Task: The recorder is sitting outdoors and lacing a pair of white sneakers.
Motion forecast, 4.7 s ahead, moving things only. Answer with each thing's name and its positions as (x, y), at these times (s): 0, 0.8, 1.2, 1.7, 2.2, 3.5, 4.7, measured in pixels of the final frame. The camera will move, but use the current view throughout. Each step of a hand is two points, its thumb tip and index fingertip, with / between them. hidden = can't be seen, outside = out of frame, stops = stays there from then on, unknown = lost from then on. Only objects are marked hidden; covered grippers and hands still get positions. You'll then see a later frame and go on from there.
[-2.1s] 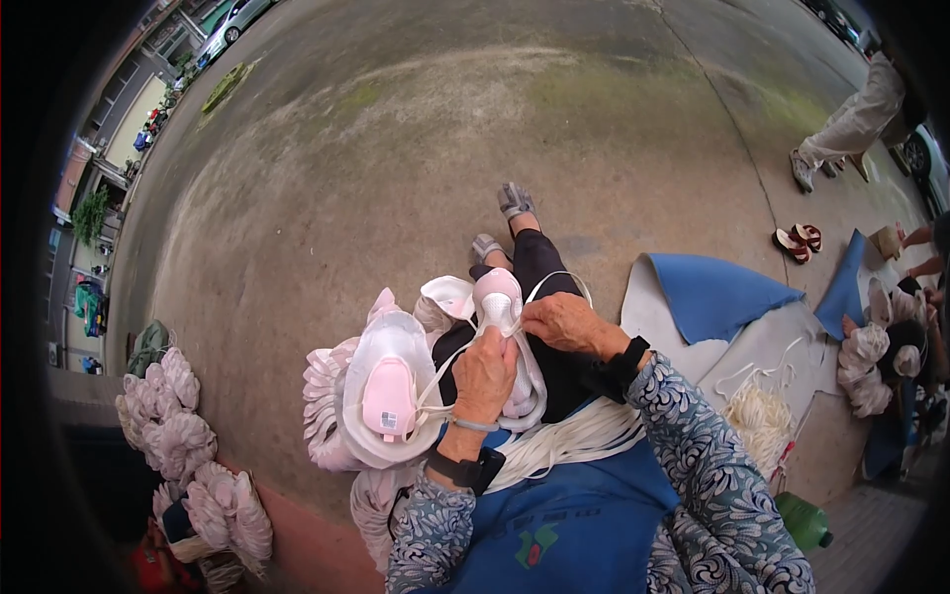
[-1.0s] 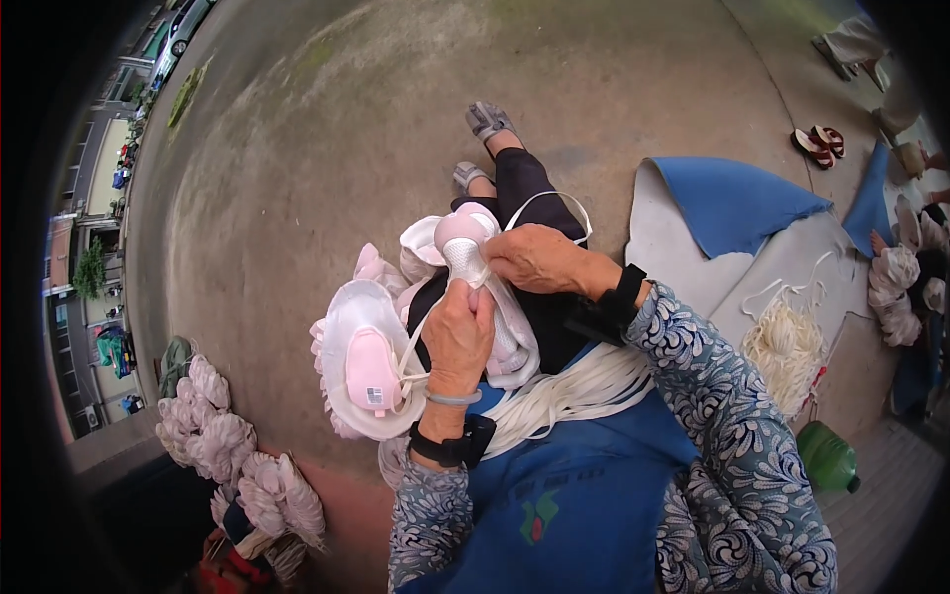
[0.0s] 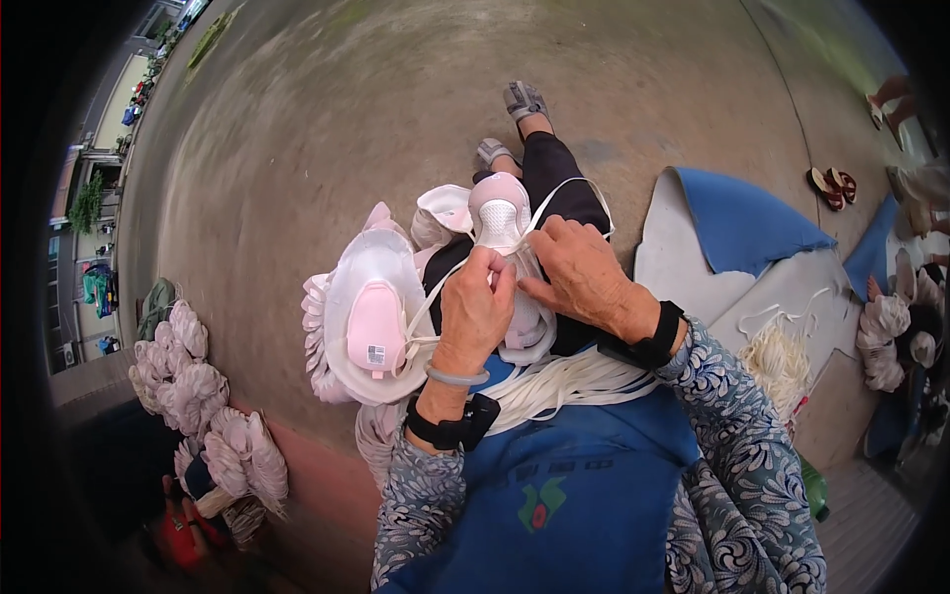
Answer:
white flat shoelace: (514, 249) (519, 254) (508, 254) (479, 261) (501, 251) (512, 251) (499, 263)
left hand: (509, 266)/(496, 269) (524, 270)/(514, 266) (500, 287)/(494, 287) (463, 279)/(468, 272) (478, 253)/(479, 251) (494, 229)/(487, 235) (485, 272)/(488, 248)
right hand: (530, 281)/(539, 249) (544, 274)/(541, 264) (540, 279)/(537, 245) (502, 457)/(509, 443) (510, 268)/(516, 258) (503, 266)/(513, 240) (500, 268)/(506, 253)

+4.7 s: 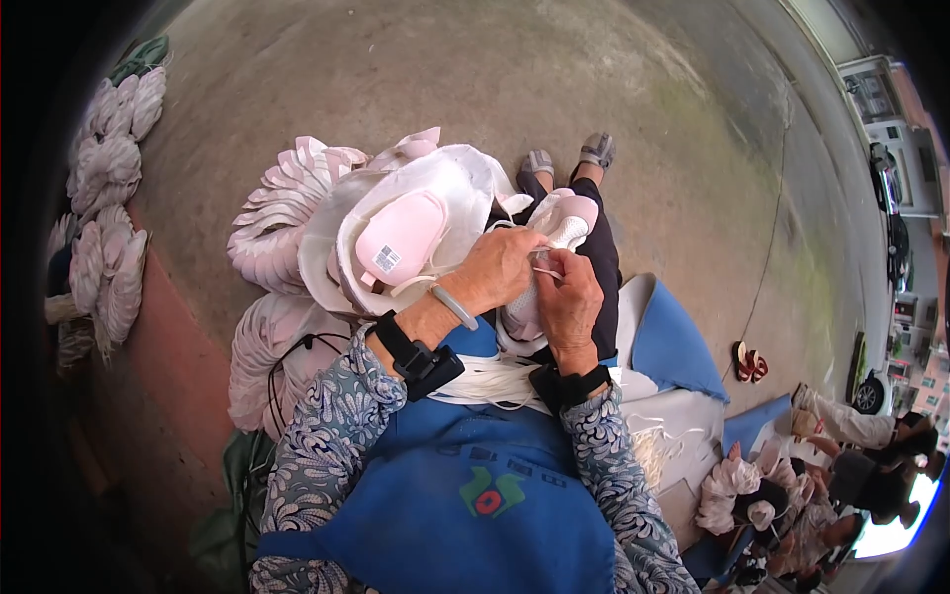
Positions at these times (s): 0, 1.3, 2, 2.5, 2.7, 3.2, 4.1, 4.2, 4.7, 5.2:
white flat shoelace: (542, 260) (533, 253) (549, 248) (550, 266) (570, 294) (571, 298) (545, 275) (540, 271) (540, 264) (533, 272)
left hand: (527, 258)/(540, 241) (527, 262)/(529, 245) (522, 256)/(529, 231) (567, 308)/(564, 327) (586, 441)/(576, 443) (539, 382)/(532, 377) (538, 286)/(536, 303) (539, 293)/(531, 312) (540, 315)/(514, 322) (515, 327)/(495, 337)
right hand: (540, 264)/(553, 256) (530, 260)/(540, 261) (537, 314)/(547, 318) (554, 424)/(552, 435) (611, 330)/(575, 344) (592, 379)/(574, 390) (530, 368)/(526, 369) (587, 297)/(577, 300) (572, 257)/(571, 257) (557, 305)/(571, 276)

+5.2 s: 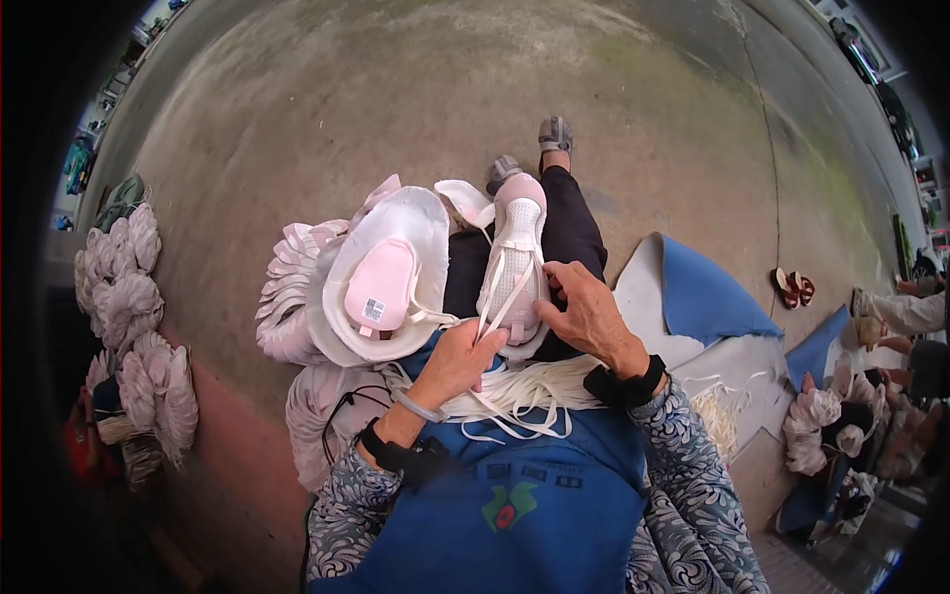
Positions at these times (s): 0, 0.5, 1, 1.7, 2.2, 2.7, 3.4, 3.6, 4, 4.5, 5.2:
white flat shoelace: (508, 276) (498, 270) (494, 267) (437, 282) (473, 334) (539, 301) (524, 293) (531, 298) (525, 270) (527, 276) (517, 253)
left hand: (506, 334)/(495, 348) (501, 320)/(500, 337) (463, 313)/(457, 308) (257, 317)/(318, 361) (397, 513)/(435, 516) (581, 533)/(561, 541) (511, 283)/(536, 299) (530, 270)/(559, 277) (550, 305)/(556, 307) (527, 292)/(553, 295) (185, 350)/(186, 327)
right hand: (543, 299)/(549, 267) (543, 296)/(541, 269) (540, 316)/(548, 292) (549, 308)/(536, 317) (508, 314)/(485, 327) (566, 296)/(531, 292) (533, 338)/(515, 340) (525, 349)/(508, 352) (533, 276)/(530, 277) (546, 291)/(540, 301) (627, 254)/(623, 268)

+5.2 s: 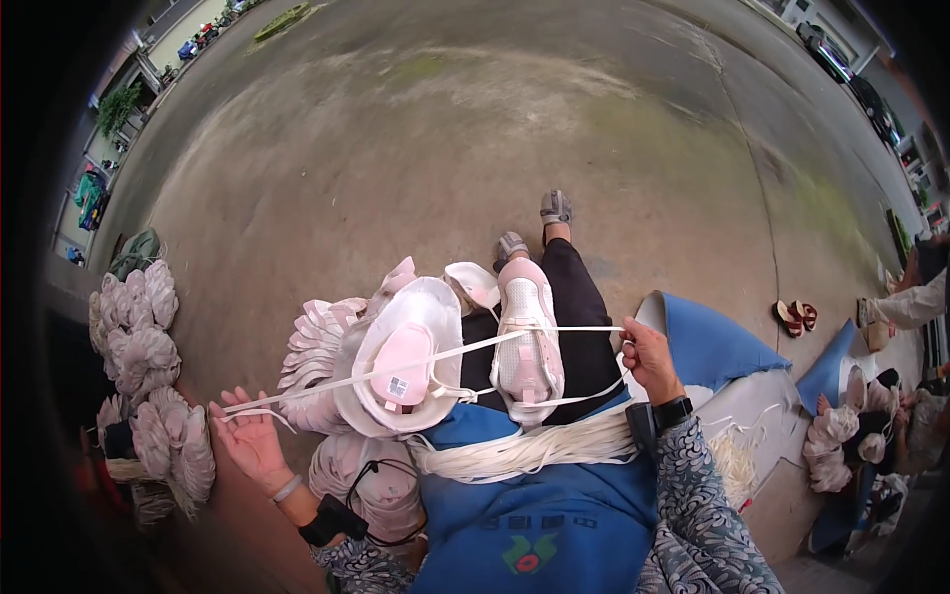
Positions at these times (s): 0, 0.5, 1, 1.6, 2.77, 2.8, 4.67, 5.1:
left hand: (215, 412)/(216, 391) (228, 373)/(230, 353) (491, 347)/(487, 335) (468, 350)/(473, 337) (480, 376)/(488, 376) (481, 374)/(488, 378) (493, 329)/(492, 333) (498, 320)/(496, 326)
right hand: (627, 318)/(624, 332) (624, 317)/(623, 311) (580, 329)/(577, 322) (577, 381)/(580, 377) (588, 360)/(586, 355) (590, 358)/(589, 353) (558, 325)/(561, 326) (559, 339)/(571, 324)

